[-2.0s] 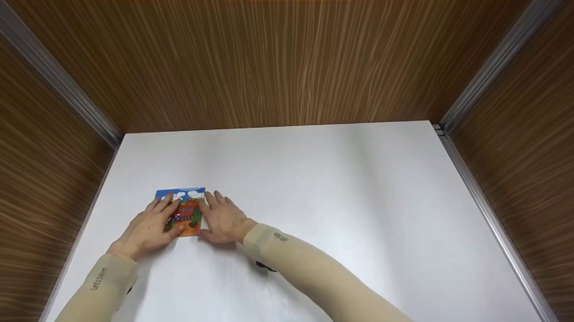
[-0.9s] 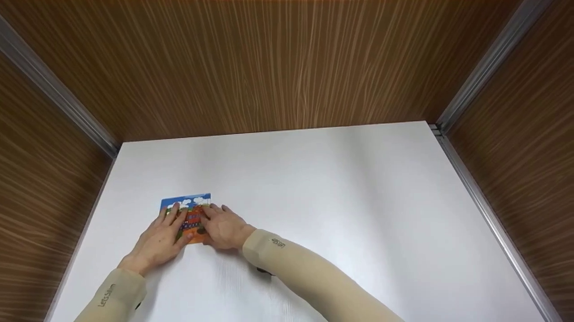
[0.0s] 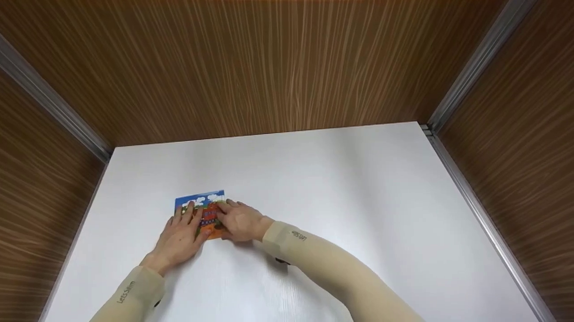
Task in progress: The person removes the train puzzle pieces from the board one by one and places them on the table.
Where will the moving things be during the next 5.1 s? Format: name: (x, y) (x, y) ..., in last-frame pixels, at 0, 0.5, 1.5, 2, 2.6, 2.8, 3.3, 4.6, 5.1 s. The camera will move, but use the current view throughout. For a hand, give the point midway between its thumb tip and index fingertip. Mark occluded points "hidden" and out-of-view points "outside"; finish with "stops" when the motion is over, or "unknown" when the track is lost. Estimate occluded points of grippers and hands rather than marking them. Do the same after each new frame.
train puzzle board: (200, 216) (222, 212) (276, 209) (287, 210) stops
corner puzzle piece with cloud and chimney: (187, 204) (208, 201) (262, 198) (272, 199) stops
edge puzzle piece with sky and clouds: (200, 201) (221, 198) (274, 195) (286, 196) (287, 197) (287, 197) hidden hidden hidden
corner puzzle piece with red train roof: (214, 200) (236, 197) (289, 195) (299, 196) hidden hidden hidden hidden hidden
left hand: (210, 217) (231, 215) (288, 213) (299, 214) (315, 227) stops
right hand: (223, 221) (244, 218) (300, 215) (311, 215) (299, 187) (291, 191) (278, 196) (278, 196) (280, 191)

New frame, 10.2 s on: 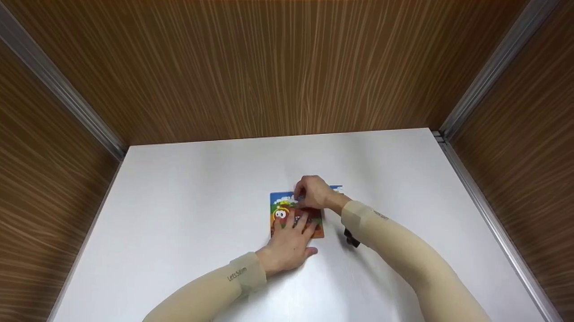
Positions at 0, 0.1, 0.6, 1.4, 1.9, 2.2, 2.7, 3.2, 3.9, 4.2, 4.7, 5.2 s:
edge puzzle piece with sky and clouds: (294, 199) (294, 199) (295, 199) (294, 195) (306, 190) (316, 186) (332, 184) (350, 183) (356, 188) stops
right hand: (300, 200) (300, 200) (300, 196) (302, 189) (315, 184) (324, 181) (340, 179) (358, 176) stops

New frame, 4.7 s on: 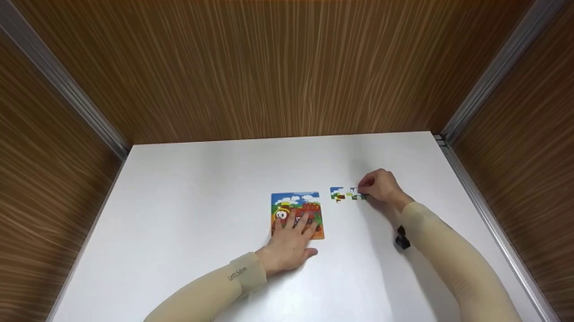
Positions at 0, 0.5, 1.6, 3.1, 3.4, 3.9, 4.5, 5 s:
corner puzzle piece with red train roof: (310, 202) (310, 202) (310, 202) (311, 201) (311, 201) (314, 196) (337, 189) (356, 187)
right hand: (363, 187) (360, 183) (323, 192) (315, 198) (316, 195) (321, 189) (342, 182) (362, 178)

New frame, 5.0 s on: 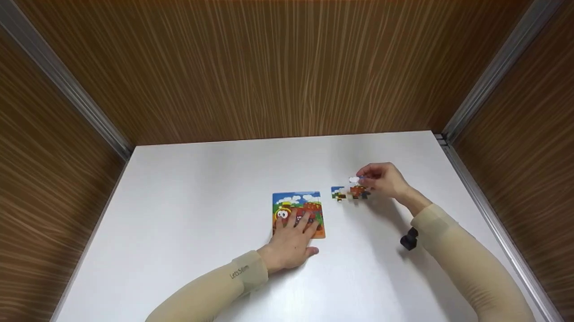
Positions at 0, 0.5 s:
corner puzzle piece with red train roof: (357, 186) (374, 187)
right hand: (363, 177) (379, 179)

